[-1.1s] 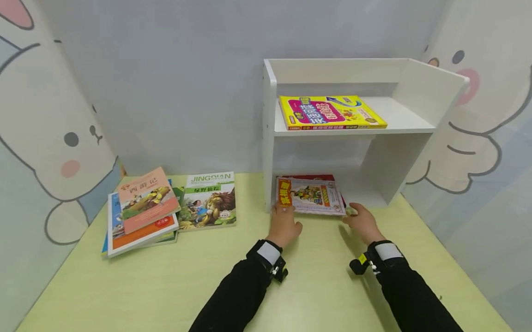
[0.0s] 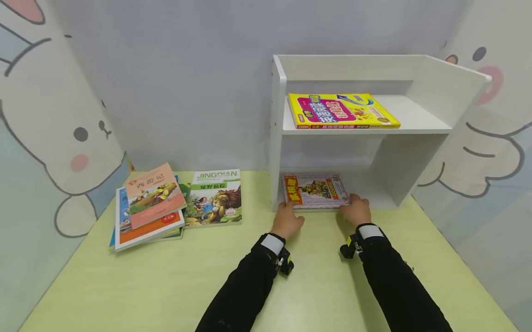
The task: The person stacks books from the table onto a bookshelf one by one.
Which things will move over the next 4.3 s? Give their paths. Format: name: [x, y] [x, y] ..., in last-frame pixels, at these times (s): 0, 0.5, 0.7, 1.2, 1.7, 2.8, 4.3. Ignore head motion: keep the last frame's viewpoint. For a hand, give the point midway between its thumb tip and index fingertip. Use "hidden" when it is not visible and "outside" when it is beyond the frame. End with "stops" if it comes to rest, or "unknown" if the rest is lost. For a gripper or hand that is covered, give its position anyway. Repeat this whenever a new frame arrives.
green and white book with lion cover: [214, 197] [214, 197] [214, 197] [214, 197] [214, 197] [219, 198] [228, 213]
left hand: [302, 209] [300, 207] [299, 208] [300, 209] [287, 212] [222, 218] [211, 220]
right hand: [349, 201] [350, 199] [347, 202] [346, 203] [348, 206] [259, 217] [260, 213]

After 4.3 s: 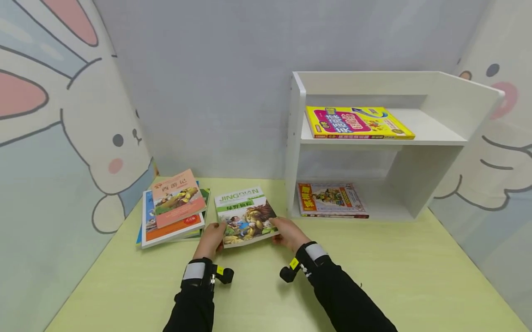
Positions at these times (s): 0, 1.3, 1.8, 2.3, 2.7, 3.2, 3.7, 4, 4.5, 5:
green and white book with lion cover: [245, 217] [253, 209] [275, 217] [307, 228] [327, 231] [348, 233] [345, 227] [337, 222] [335, 218] [339, 216]
left hand: [229, 223] [226, 208] [246, 211] [278, 220] [297, 221] [320, 222] [318, 221] [316, 220] [323, 227] [342, 243]
right hand: [276, 219] [293, 217] [315, 227] [348, 241] [370, 248] [390, 254] [380, 241] [372, 231] [378, 230] [392, 222]

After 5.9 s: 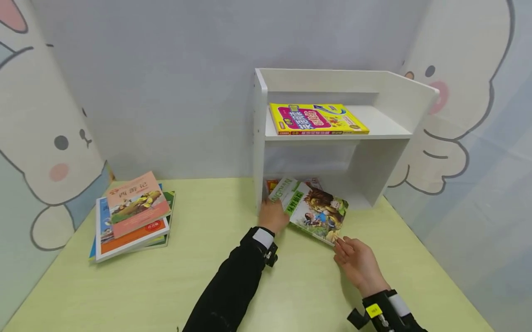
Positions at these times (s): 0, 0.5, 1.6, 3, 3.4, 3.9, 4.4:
green and white book with lion cover: [309, 209] [302, 195] stops
pink illustrated book: [138, 204] hidden hidden [138, 202] [139, 205] [149, 211] [161, 223]
left hand: [287, 210] [286, 217] [267, 207] [126, 223] [135, 227] [149, 238] [154, 243]
right hand: [351, 237] [347, 204] [330, 219] [295, 234] [285, 235] [231, 237] [200, 226]

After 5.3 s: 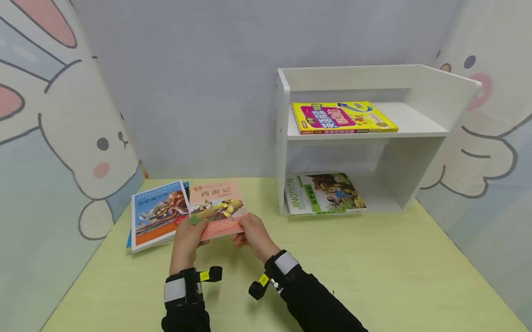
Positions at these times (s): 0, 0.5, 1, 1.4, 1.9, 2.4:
pink illustrated book: [219, 209] [239, 193] [294, 189] [347, 172] [350, 145] [346, 132]
left hand: [209, 217] [213, 199] [264, 190] [316, 167] [330, 144] [324, 132]
right hand: [241, 220] [265, 212] [325, 211] [379, 193] [381, 162] [381, 143]

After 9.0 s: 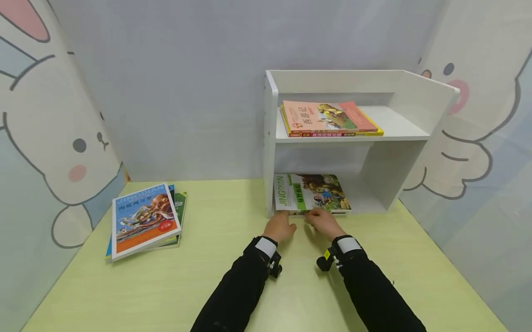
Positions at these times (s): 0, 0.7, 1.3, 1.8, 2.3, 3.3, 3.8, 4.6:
blue and orange book with white border: [145, 219] [145, 219] [145, 219] [145, 219] [144, 215] [149, 238] [166, 237] [195, 216]
left hand: [296, 219] [280, 219] [158, 227] [111, 254] [121, 246] [130, 257] [148, 248] [175, 224]
right hand: [310, 215] [294, 225] [227, 234] [201, 228] [192, 225] [187, 235] [197, 233] [226, 217]

